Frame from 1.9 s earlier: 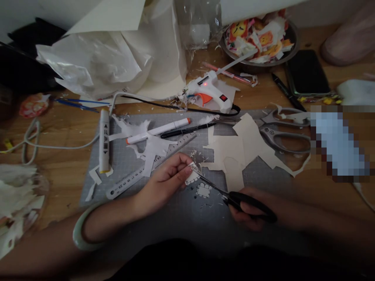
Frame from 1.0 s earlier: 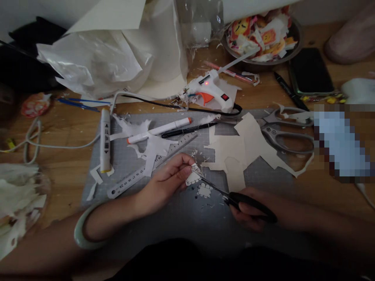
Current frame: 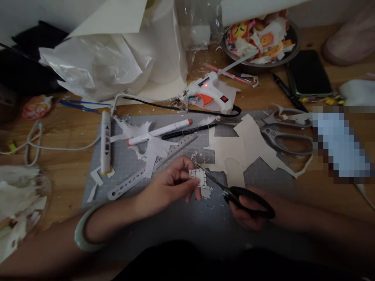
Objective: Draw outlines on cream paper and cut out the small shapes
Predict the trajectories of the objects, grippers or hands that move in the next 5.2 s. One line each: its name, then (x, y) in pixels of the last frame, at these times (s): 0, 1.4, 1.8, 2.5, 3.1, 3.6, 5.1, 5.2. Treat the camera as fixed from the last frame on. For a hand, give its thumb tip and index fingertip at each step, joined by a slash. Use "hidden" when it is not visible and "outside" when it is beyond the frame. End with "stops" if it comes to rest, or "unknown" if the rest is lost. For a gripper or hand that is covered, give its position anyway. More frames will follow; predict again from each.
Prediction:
small cream paper piece with drawn outline: (198, 177) (199, 180) (200, 180) (198, 180) (195, 178) (194, 177) (190, 172) (190, 172)
left hand: (203, 180)/(192, 175) (206, 180)/(194, 193) (206, 181)/(195, 195) (204, 180)/(194, 194) (200, 175)/(192, 192) (199, 172)/(193, 191) (195, 164)/(186, 171) (195, 163)/(186, 171)

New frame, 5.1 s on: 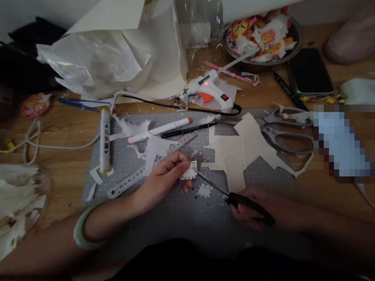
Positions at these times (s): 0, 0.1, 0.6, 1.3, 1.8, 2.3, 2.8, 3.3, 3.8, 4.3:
black-handled scissors: (233, 199) (233, 198) (234, 192) stops
small cream paper piece with drawn outline: (190, 171) (190, 171) (195, 173) (196, 179) (195, 174) (197, 176) (198, 180) stops
left hand: (194, 162)/(186, 170) (194, 162)/(186, 170) (197, 171)/(189, 178) (200, 176)/(188, 186) (200, 172)/(191, 189) (202, 174)/(193, 195) (200, 177)/(191, 199) (202, 179)/(186, 198) (200, 176)/(187, 195) (199, 177)/(183, 194)
right hand: (232, 198)/(249, 219) (232, 201)/(250, 218) (235, 197)/(250, 212) (244, 193)/(253, 219) (245, 187)/(256, 216) (245, 188)/(254, 216) (247, 194)/(254, 219) (244, 194)/(254, 218) (247, 192)/(255, 217) (244, 191)/(253, 216)

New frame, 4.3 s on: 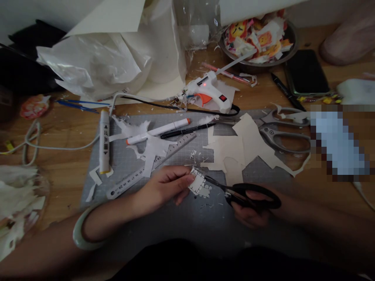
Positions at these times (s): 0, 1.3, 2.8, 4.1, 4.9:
left hand: (198, 177)/(183, 194) (196, 172)/(185, 187) (201, 181)/(190, 196) (202, 177)/(192, 192) (199, 171)/(191, 186)

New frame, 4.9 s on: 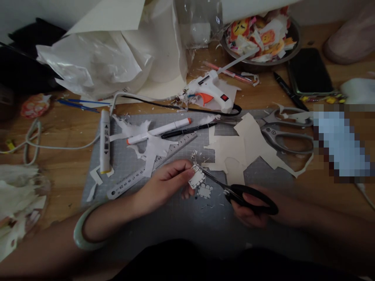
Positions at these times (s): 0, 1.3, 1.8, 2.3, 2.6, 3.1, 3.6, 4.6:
left hand: (200, 171)/(192, 186) (201, 177)/(193, 190) (203, 182)/(196, 197) (203, 187)/(193, 202) (203, 184)/(194, 201) (202, 179)/(194, 198) (200, 173)/(190, 188) (196, 168)/(189, 182)

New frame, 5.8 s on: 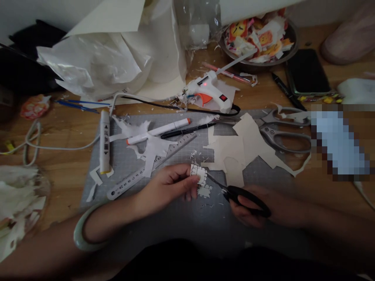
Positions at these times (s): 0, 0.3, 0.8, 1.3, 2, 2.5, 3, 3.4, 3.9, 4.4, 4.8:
black-handled scissors: (231, 193) (231, 183) (233, 190) (232, 188) (232, 190) (231, 189) (232, 195) stops
small cream paper piece with drawn outline: (199, 175) (190, 170) (191, 166) (190, 160) (199, 178) (191, 170) (195, 175) (202, 182) stops
left hand: (202, 178)/(195, 193) (199, 173)/(195, 184) (198, 168)/(193, 186) (196, 164)/(197, 177) (202, 184)/(194, 193) (199, 172)/(192, 172) (196, 170)/(197, 190) (199, 179)/(192, 200) stops
right hand: (235, 194)/(250, 212) (239, 185)/(247, 205) (247, 191)/(247, 216) (247, 191)/(246, 215) (243, 194)/(244, 216) (243, 190)/(243, 214) (242, 201)/(245, 218) (241, 199)/(245, 217) (239, 200)/(247, 216) (236, 201)/(249, 214) (235, 199)/(247, 214)

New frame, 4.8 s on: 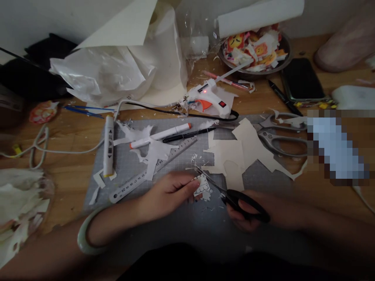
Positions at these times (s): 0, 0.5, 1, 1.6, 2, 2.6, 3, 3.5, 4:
black-handled scissors: (230, 196) (230, 197) (230, 198) (236, 186) (232, 200) stops
small cream paper piece with drawn outline: (202, 184) (200, 184) (195, 182) (193, 178) (195, 181) (199, 184) (200, 185) (199, 185) (197, 182)
left hand: (200, 183)/(196, 202) (200, 182)/(197, 201) (198, 177)/(195, 196) (196, 172)/(184, 190) (196, 173)/(185, 191) (197, 178)/(187, 196) (199, 180)/(187, 199) (198, 181)/(187, 199) (194, 174)/(189, 196)
right hand: (234, 201)/(246, 216) (234, 201)/(246, 217) (233, 202)/(246, 219) (248, 187)/(250, 211) (239, 203)/(246, 222) (237, 205)/(246, 222) (235, 206)/(247, 221) (234, 208)/(247, 222) (233, 204)/(246, 219)

